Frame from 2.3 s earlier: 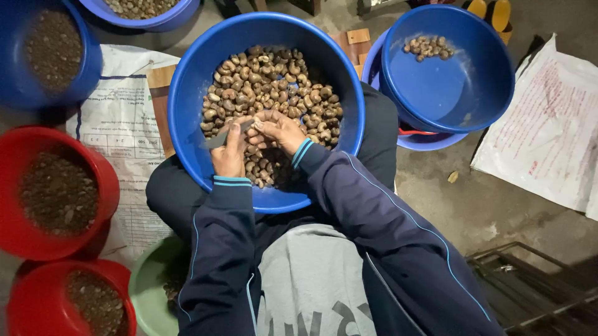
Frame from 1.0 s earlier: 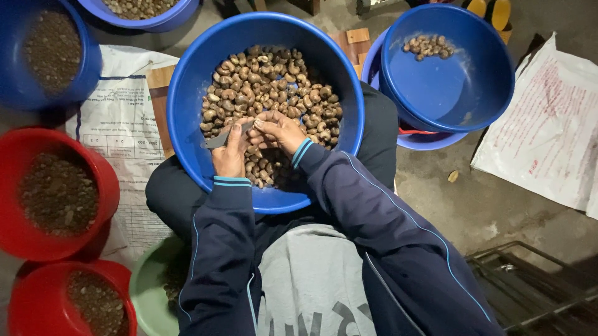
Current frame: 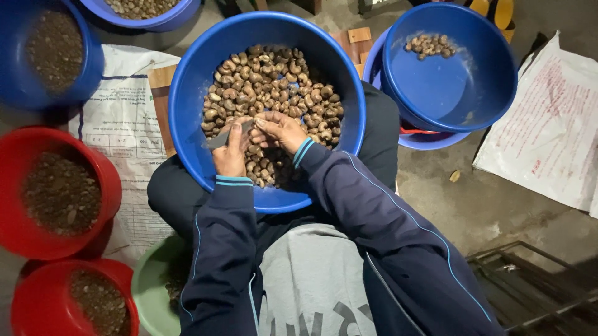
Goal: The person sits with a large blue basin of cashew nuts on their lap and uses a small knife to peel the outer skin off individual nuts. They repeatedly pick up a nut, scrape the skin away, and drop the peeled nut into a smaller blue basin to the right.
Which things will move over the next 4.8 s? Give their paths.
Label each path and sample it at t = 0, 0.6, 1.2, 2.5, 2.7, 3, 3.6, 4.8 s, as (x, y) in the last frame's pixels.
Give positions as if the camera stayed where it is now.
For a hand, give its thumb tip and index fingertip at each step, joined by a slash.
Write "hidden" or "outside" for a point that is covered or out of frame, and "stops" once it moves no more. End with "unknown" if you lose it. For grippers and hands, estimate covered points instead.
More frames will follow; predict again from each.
small peeling knife: (229, 136) (228, 137) (225, 141) (226, 140) (226, 141) (226, 141) (240, 141) (236, 140)
cashew nut: (256, 121) (269, 114) hidden hidden hidden hidden hidden hidden
left hand: (238, 123)/(242, 119) (237, 124)/(244, 118) (233, 130)/(240, 125) (234, 128)/(241, 124) (234, 128)/(240, 125) (234, 129)/(240, 126) (250, 129)/(257, 124) (247, 128)/(253, 124)
right hand: (259, 121)/(258, 117) (269, 114)/(271, 104) (434, 93)/(440, 93) (272, 157)/(272, 150) (272, 156)/(271, 152) (270, 156)/(271, 146) (268, 132)/(275, 129) (267, 133)/(267, 124)

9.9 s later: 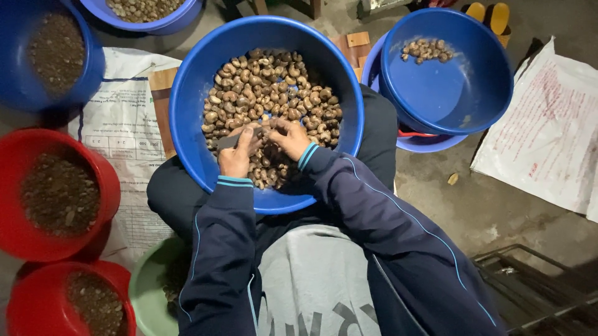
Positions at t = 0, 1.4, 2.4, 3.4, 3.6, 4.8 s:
small peeling knife: (238, 139) (231, 143) (225, 142) (242, 141) stops
left hand: (250, 129)/(255, 127) (241, 132)/(247, 129) (229, 127)/(235, 123) (254, 130)/(256, 129) (249, 132)/(253, 128) (248, 130)/(253, 125)
right hand: (266, 130)/(265, 119) (430, 102)/(439, 98) (266, 158)/(265, 152) (269, 131)/(268, 124) stops

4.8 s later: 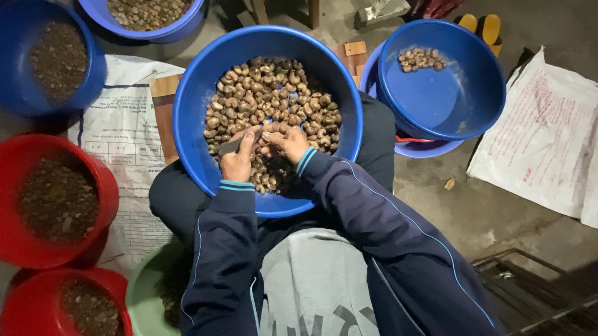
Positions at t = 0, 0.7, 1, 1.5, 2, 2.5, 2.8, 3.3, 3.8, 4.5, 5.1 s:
small peeling knife: (240, 144) (241, 143) (239, 143) (237, 143) (241, 143) (240, 144) (242, 144) (234, 145) (234, 147) (223, 126) (221, 146)
cashew nut: (264, 134) (265, 133) (265, 134) (264, 132) (268, 127) (270, 126) (271, 126) (374, 77) hidden hidden hidden
left hand: (249, 132)/(254, 127) (250, 132)/(255, 128) (249, 132)/(255, 128) (248, 131)/(254, 127) (252, 133)/(256, 127) (251, 134)/(257, 128) (254, 134)/(258, 129) (244, 132)/(249, 129) (243, 135)/(247, 132) (228, 113)/(236, 109) (229, 132)/(232, 128)
right hand: (267, 133)/(266, 127) (268, 132)/(267, 126) (266, 132)/(266, 126) (266, 134)/(264, 128) (267, 127)/(265, 131) (268, 125)/(267, 129) (269, 125)/(269, 130) (383, 77)/(386, 75) (431, 114)/(433, 115) (265, 133)/(263, 117) (263, 150)/(269, 144)

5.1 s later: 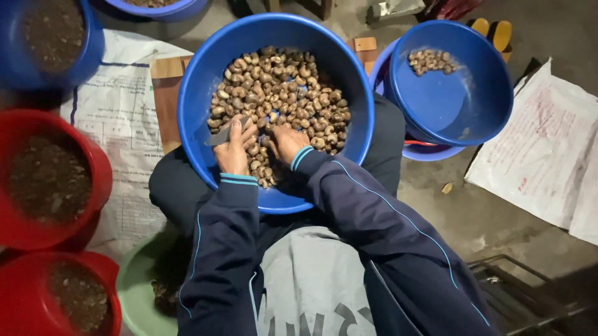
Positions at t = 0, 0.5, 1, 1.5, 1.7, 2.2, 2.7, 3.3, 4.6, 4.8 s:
small peeling knife: (227, 135) (245, 135) stops
left hand: (237, 122)/(239, 117) (258, 120)/(256, 123) (253, 123)/(249, 124) (255, 124)/(257, 119) (253, 124)/(255, 117) (256, 123)/(256, 118) (258, 124)/(253, 119) (252, 121)/(252, 119) (251, 126)/(249, 123) (253, 128)/(255, 124)
right hand: (269, 142)/(275, 137) (270, 127)/(267, 120) (269, 125)/(266, 119) (269, 122)/(267, 117) (269, 124)/(266, 117) (270, 124)/(268, 115) (271, 121)/(268, 113) (272, 123)/(268, 114) stops

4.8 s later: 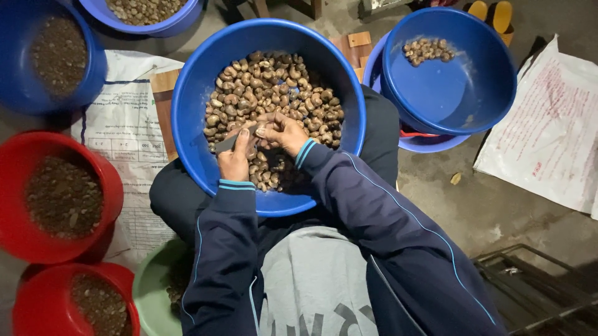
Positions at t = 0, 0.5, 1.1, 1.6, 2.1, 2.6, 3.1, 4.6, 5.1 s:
right hand: (260, 131)/(260, 118) (260, 132)/(265, 117) (257, 132)/(265, 129) (255, 129)/(263, 131) (259, 131)/(263, 129) (261, 128)/(261, 116) stops

